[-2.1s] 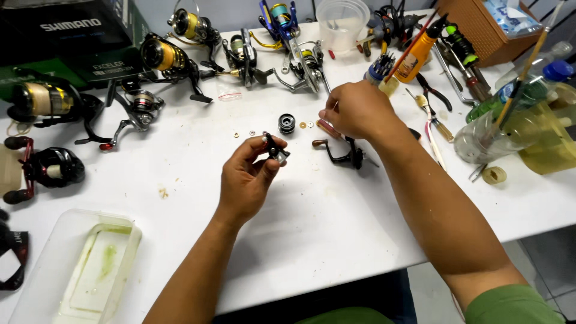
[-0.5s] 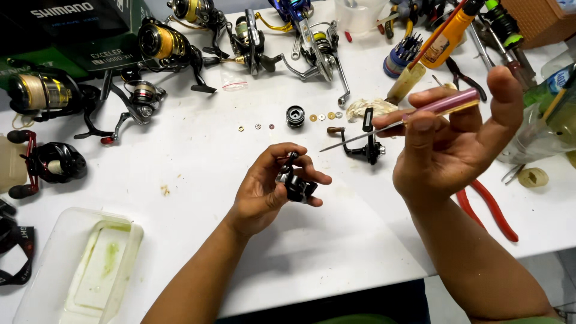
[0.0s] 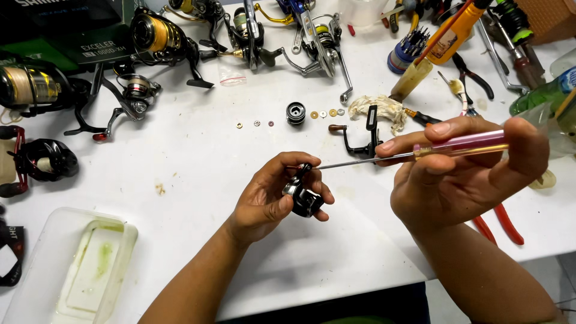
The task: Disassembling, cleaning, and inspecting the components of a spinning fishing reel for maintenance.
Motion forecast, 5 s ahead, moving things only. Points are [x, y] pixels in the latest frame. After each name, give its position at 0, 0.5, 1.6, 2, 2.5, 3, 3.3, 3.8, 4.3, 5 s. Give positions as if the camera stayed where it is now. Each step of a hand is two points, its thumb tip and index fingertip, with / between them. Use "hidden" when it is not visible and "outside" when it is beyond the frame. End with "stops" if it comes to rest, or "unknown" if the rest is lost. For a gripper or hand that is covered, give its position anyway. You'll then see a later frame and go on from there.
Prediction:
black reel rotor with red bail wire: [304, 195] [300, 190] [229, 183] [232, 175] [243, 189] [233, 181] [231, 176] [209, 177] [225, 173] [233, 146]
pink-handled screwdriver: [418, 153] [407, 154] [320, 184] [325, 175] [320, 178] [316, 180] [316, 179] [308, 178] [305, 180] [286, 180]
left hand: [290, 203]/[315, 163] [303, 208]/[311, 166] [212, 141]/[225, 169] [222, 136]/[224, 160] [216, 146]/[229, 170] [207, 145]/[225, 163] [200, 145]/[222, 160] [166, 158]/[222, 162] [206, 154]/[228, 171] [235, 154]/[235, 164]
right hand: [448, 154]/[519, 132] [425, 156]/[490, 138] [324, 194]/[321, 168] [335, 186]/[335, 160] [331, 186]/[330, 167] [329, 182]/[325, 171] [329, 182]/[325, 171] [320, 183]/[316, 170] [315, 187]/[291, 177] [308, 193]/[287, 176]

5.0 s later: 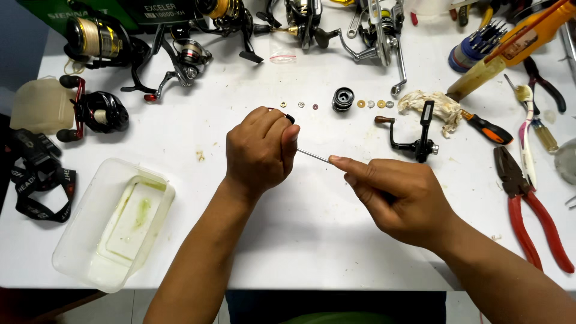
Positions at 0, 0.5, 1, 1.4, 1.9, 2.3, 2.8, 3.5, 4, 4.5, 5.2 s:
black reel rotor with red bail wire: [289, 121] [316, 140] [338, 139] [341, 141] [339, 142] [341, 145] [339, 143] [335, 139] [332, 131] [332, 129] [330, 127]
pink-handled screwdriver: [335, 162] [389, 152] [436, 153] [431, 161] [428, 152] [435, 149] [433, 151] [424, 139] [420, 132] [417, 135] [415, 128]
left hand: [292, 128]/[285, 139] [303, 137]/[323, 125] [332, 153]/[329, 144] [335, 153]/[330, 145] [333, 152]/[328, 142] [337, 154]/[330, 145] [338, 154]/[333, 147] [335, 149]/[328, 142] [331, 142]/[324, 133] stops
right hand: [355, 179]/[338, 158] [390, 160]/[376, 137] [438, 174]/[550, 115] [439, 172]/[513, 154] [438, 174]/[498, 168] [452, 151]/[546, 125] [451, 173]/[516, 160] [437, 150]/[486, 137] [439, 137]/[507, 91] [422, 141]/[477, 124] [439, 134]/[498, 92]

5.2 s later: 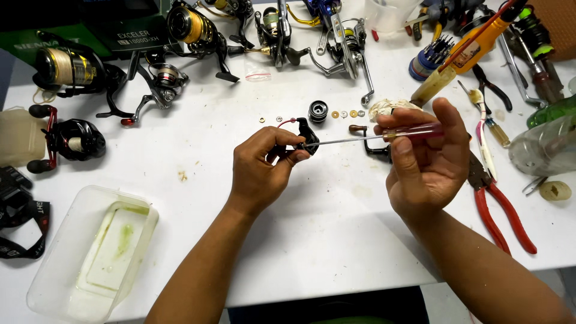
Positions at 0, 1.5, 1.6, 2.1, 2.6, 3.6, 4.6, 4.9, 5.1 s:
black reel rotor with red bail wire: [305, 140] [306, 144] [307, 145] [307, 144] [303, 143] [294, 142] [300, 150] [309, 153] [312, 152]
pink-handled screwdriver: [381, 136] [380, 131] [381, 132] [381, 132] [388, 125] [390, 118] [334, 181] stops
left hand: [306, 151]/[299, 144] [311, 151]/[306, 143] [311, 152]/[307, 143] [310, 153]/[304, 143] [314, 157]/[293, 122] [311, 152]/[284, 124] [318, 159]/[298, 126] [322, 163]/[306, 129] [325, 164]/[311, 128]
right hand: [402, 140]/[445, 100] [398, 132]/[438, 102] [406, 135]/[447, 93] [398, 133]/[428, 114] [409, 128]/[447, 95] [415, 118]/[448, 85] [327, 162]/[321, 146] [327, 165]/[323, 148] [327, 167]/[325, 152]

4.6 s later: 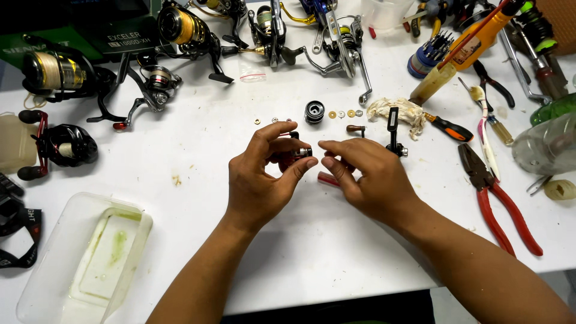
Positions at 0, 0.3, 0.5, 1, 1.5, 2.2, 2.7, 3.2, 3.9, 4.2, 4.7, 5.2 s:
black reel rotor with red bail wire: [295, 152] [304, 154] [308, 154] [310, 152] [311, 156] [316, 157] [320, 159] [249, 123] [198, 113] [231, 107] [300, 145] [310, 161]
small metal bail screw: hidden hidden hidden hidden hidden [333, 153] [338, 150] [338, 133] hidden hidden hidden [243, 122]
left hand: [314, 161]/[293, 127] [319, 164]/[301, 129] [321, 166]/[306, 128] [318, 169]/[307, 129] [316, 164]/[312, 130] [323, 168]/[313, 132] [324, 169]/[310, 132] [268, 138]/[224, 102] [216, 114]/[163, 84] [228, 124]/[175, 84] [302, 174]/[284, 134] [289, 137]/[294, 146]
right hand: [324, 163]/[318, 147] [324, 167]/[320, 149] [324, 168]/[321, 153] [321, 167]/[319, 152] [328, 162]/[325, 152] [335, 157]/[329, 150] [339, 150]/[327, 148] [345, 134]/[347, 130] [242, 124]/[245, 127] [251, 118]/[256, 126] [307, 147]/[302, 118] [306, 141]/[297, 133]

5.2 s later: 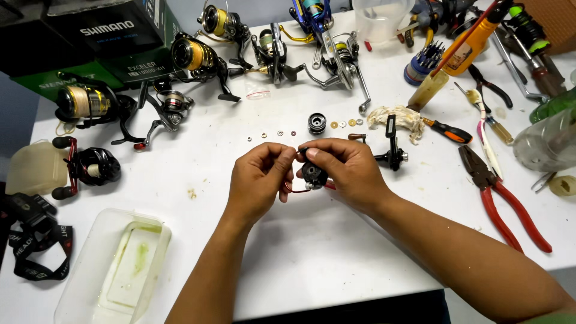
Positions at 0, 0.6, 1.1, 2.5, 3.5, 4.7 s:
black reel rotor with red bail wire: [311, 171] [313, 174] [312, 178] [300, 151] [299, 156] [294, 158]
left hand: [291, 150]/[296, 158] [293, 153]/[299, 163] [291, 157]/[297, 166] [304, 165]/[297, 131] [285, 164]/[293, 135] [277, 147]/[293, 127]
right hand: [306, 153]/[298, 146] [305, 154]/[297, 151] [307, 157]/[300, 152] [313, 162]/[320, 135] [320, 147]/[312, 135] [309, 165]/[315, 145]

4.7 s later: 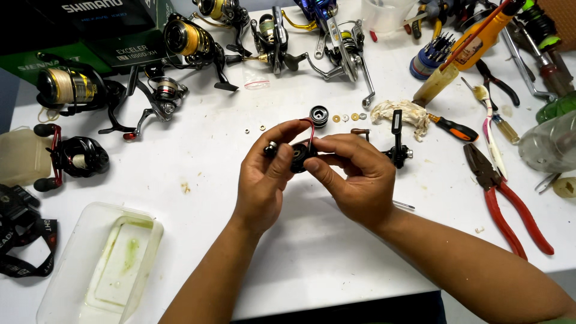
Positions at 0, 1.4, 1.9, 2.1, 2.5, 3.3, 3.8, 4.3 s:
black reel rotor with red bail wire: [297, 154] [282, 153] [286, 156] [284, 156] [282, 154] [238, 147] [235, 153] [232, 155]
pink-handled screwdriver: [355, 190] [389, 122] [372, 150] [369, 156] [362, 158] [331, 156] [321, 172] [317, 170]
left hand: [280, 142]/[296, 121] [276, 138]/[281, 145] [283, 141]/[284, 150] [282, 140]/[282, 149] [285, 140]/[276, 152] [243, 132]/[231, 139] [235, 139]/[232, 140] [236, 140]/[229, 139]
right hand: [313, 161]/[319, 140] [407, 116]/[456, 70] [381, 150]/[443, 115] [379, 153]/[436, 128] [363, 169]/[417, 136] [330, 160]/[340, 149] [330, 173]/[322, 149] [328, 170]/[315, 163]

